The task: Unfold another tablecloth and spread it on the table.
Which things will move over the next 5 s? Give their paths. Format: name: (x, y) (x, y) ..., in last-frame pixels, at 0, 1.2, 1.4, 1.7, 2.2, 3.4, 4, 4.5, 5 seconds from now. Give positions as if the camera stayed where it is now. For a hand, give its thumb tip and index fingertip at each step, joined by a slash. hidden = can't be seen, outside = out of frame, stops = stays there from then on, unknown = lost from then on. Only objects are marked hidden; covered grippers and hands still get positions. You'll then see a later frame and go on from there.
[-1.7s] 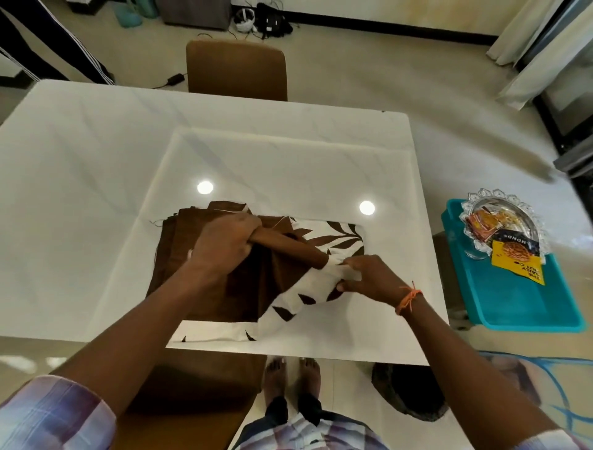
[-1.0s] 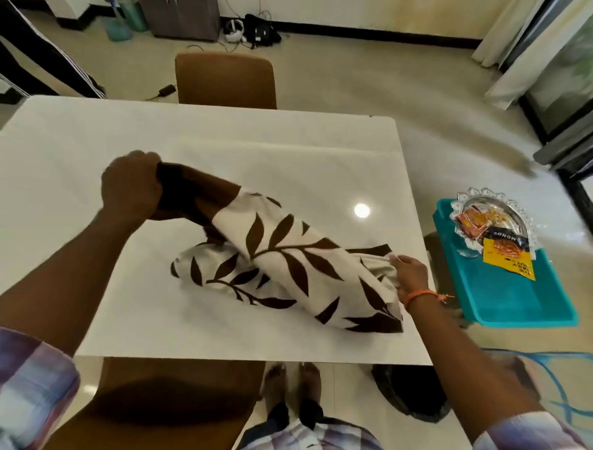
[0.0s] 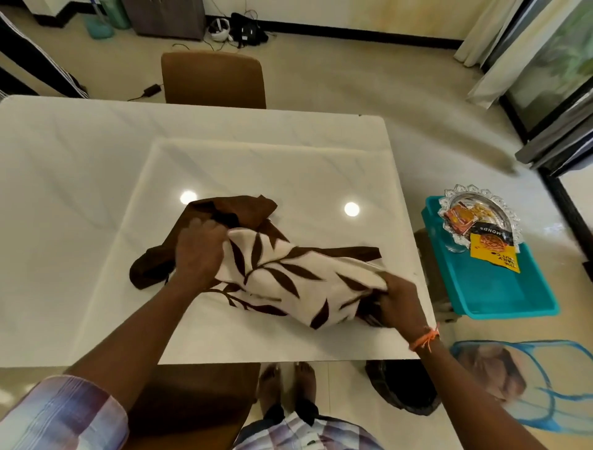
brown and cream leaf-patterned tablecloth: (264, 264) (281, 208) (276, 220) (276, 231) (275, 229) (271, 227) (281, 230) (272, 230) (281, 210)
left hand: (217, 237)/(219, 236) (228, 154)/(215, 105) (265, 257)/(247, 229) (261, 279)/(245, 253) (264, 318)/(273, 305) (213, 156)/(219, 150) (186, 165)/(188, 165) (154, 216)/(146, 208) (108, 149)/(112, 145)
right hand: (373, 289)/(366, 277) (349, 162)/(364, 132) (334, 239)/(347, 230) (318, 259)/(337, 242) (309, 298)/(321, 266) (405, 236)/(404, 231) (394, 215)/(402, 201) (421, 210)/(409, 215) (415, 140)/(404, 134)

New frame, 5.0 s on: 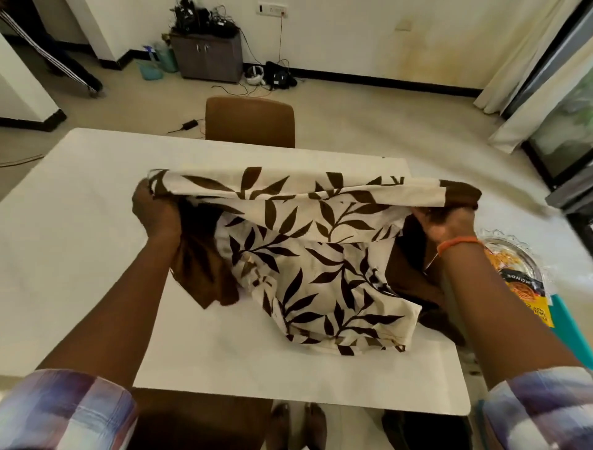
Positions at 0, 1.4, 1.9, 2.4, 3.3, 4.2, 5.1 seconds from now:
brown and cream leaf-patterned tablecloth: (310, 246) (308, 250) (301, 289) (309, 296) (269, 320) (196, 328) (127, 305)
left hand: (163, 183)/(166, 179) (314, 300)/(297, 270) (291, 345)/(273, 309) (239, 382)/(207, 386) (157, 411)/(163, 393) (54, 353)/(55, 351) (94, 238)/(108, 236)
right hand: (442, 188)/(431, 182) (349, 268)/(355, 248) (316, 351)/(339, 309) (295, 390)/(301, 377) (229, 378)/(241, 340) (154, 349)/(174, 317) (145, 338)/(158, 328)

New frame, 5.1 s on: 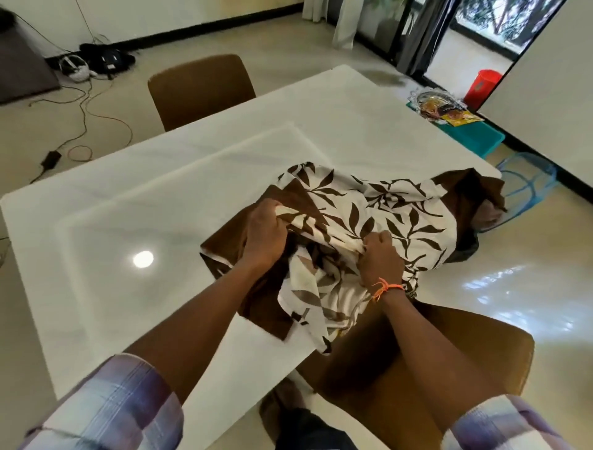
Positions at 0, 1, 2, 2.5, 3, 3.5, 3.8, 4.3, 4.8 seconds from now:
brown and cream leaf-patterned tablecloth: (347, 237) (326, 231) (325, 233) (404, 94) (325, 195) (250, 223) (204, 231) (208, 221) (200, 270)
left hand: (277, 213)/(282, 206) (230, 170)/(234, 169) (290, 212)/(289, 210) (321, 100)/(332, 60) (151, 216)/(171, 202) (83, 277)/(81, 277) (159, 306)/(187, 336) (110, 226)/(127, 226) (108, 346)/(105, 353)
right hand: (369, 252)/(369, 241) (404, 237)/(404, 241) (366, 229)/(366, 229) (457, 148)/(470, 133) (304, 271)/(306, 256) (224, 325)/(227, 318) (177, 332)/(175, 311) (302, 318)/(306, 305) (175, 447)/(189, 411)

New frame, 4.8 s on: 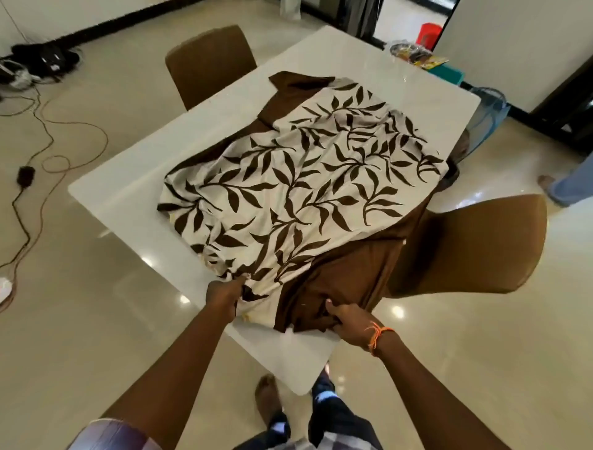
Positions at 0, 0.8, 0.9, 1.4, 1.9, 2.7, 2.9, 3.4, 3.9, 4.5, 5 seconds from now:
brown and cream leaf-patterned tablecloth: (306, 195) (296, 224) (293, 225) (278, 199) (266, 182) (254, 170) (241, 170) (215, 161) (205, 164) (208, 189) (215, 198)
left hand: (249, 272)/(240, 283) (185, 307)/(178, 307) (177, 315)/(170, 310) (149, 207)/(152, 201) (185, 158)/(183, 162) (188, 167)/(191, 163) (133, 147)/(134, 147) (78, 148)/(51, 146) (63, 157)/(70, 166) (44, 196)/(22, 213) (129, 245)/(139, 225)
right hand: (333, 324)/(326, 305) (289, 407)/(287, 381) (280, 373)/(288, 372) (209, 240)/(216, 239) (204, 210)/(206, 215) (215, 150)/(205, 156) (188, 160)/(216, 166) (129, 204)/(179, 175) (121, 204)/(164, 190) (138, 232)/(169, 215) (174, 269)/(217, 278)

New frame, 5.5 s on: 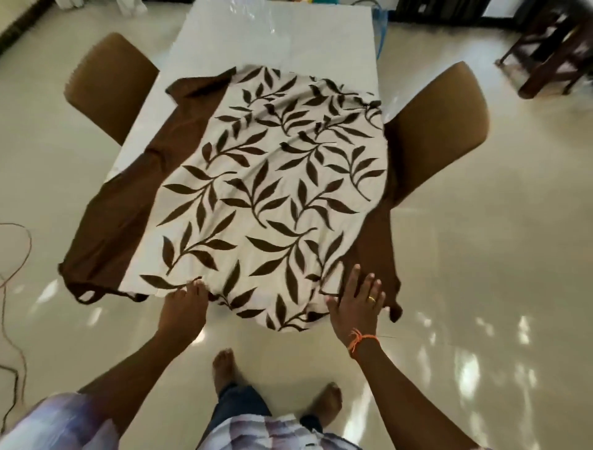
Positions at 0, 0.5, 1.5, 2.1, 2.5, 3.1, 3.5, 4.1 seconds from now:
brown and cream leaf-patterned tablecloth: (255, 195) (290, 186) (405, 91) (351, 85) (333, 78) (307, 79) (296, 106) (292, 124)
left hand: (193, 309)/(191, 299) (372, 240)/(372, 232) (449, 78)/(440, 75) (377, 75)/(365, 86) (363, 86)/(356, 92) (310, 36)/(304, 72) (292, 124)/(281, 129) (312, 110)/(308, 116)
right hand: (327, 301)/(357, 273) (417, 272)/(426, 268) (476, 68)/(472, 70) (404, 21)/(402, 28) (364, 35)/(366, 37) (298, 77)/(299, 88) (283, 70)/(288, 65) (287, 92)/(279, 96)

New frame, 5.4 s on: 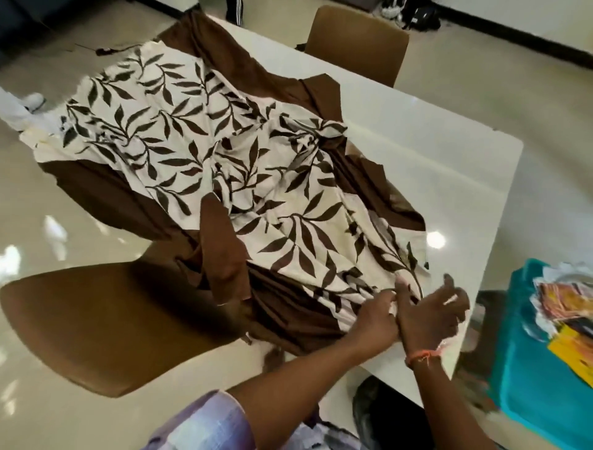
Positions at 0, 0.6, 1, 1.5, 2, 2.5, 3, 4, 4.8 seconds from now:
brown and cream leaf-patterned tablecloth: (241, 181) (238, 192) (252, 207) (264, 204) (252, 197) (214, 184) (189, 164) (124, 111) (142, 56)
left hand: (408, 322)/(402, 303) (308, 333)/(317, 323) (344, 325)/(357, 318) (241, 242)/(219, 229) (203, 230)/(191, 205) (118, 203)/(125, 179) (83, 167)/(70, 153) (76, 97)/(98, 88) (155, 39)/(177, 27)
right hand: (399, 280)/(445, 280) (441, 325)/(438, 309) (354, 328)/(378, 309) (418, 381)/(439, 333) (291, 294)/(317, 265) (306, 276)/(335, 265) (133, 186)/(149, 166) (121, 113)/(135, 123) (137, 42)/(157, 61)

